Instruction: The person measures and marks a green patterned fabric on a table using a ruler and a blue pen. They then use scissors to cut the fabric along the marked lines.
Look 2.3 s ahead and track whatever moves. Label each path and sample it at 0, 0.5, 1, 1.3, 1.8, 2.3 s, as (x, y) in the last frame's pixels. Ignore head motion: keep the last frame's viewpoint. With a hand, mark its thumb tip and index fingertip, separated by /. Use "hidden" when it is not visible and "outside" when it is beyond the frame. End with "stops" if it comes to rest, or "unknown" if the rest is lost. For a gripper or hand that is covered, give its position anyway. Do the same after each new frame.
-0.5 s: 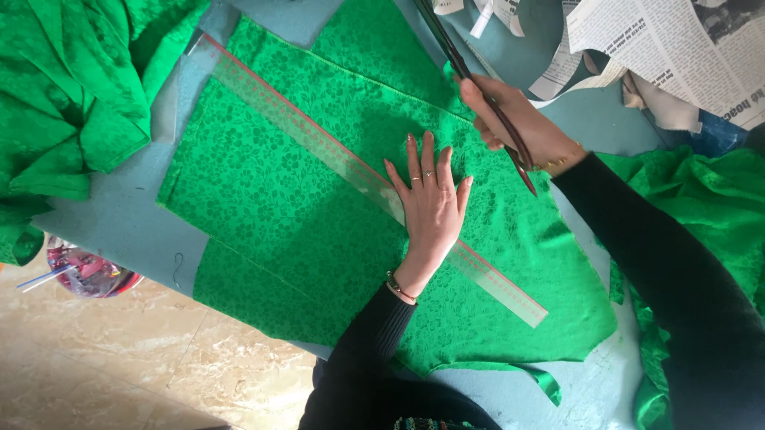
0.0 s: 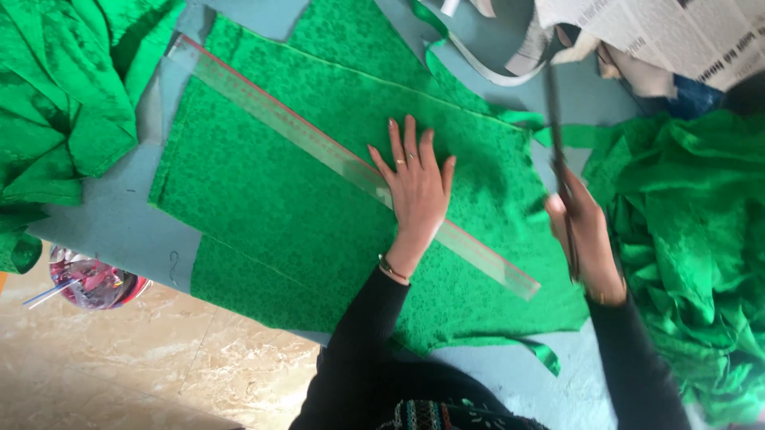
large dark-handled tailor's scissors: (559, 170) (627, 340) (623, 335) (621, 344) stops
long clear ruler with red edge: (354, 168) (354, 168) (354, 168) (354, 168) (350, 155) (497, 180)
left hand: (452, 157)/(429, 132) (449, 158)/(436, 141) (387, 269)/(380, 262) (354, 313)/(351, 303) (188, 247)/(170, 235) (170, 155)/(137, 146)
right hand: (549, 194)/(556, 168) (604, 358)/(644, 346) (607, 362)/(640, 345) (566, 327)/(583, 312) (466, 271)/(490, 257) (561, 318)/(563, 328)

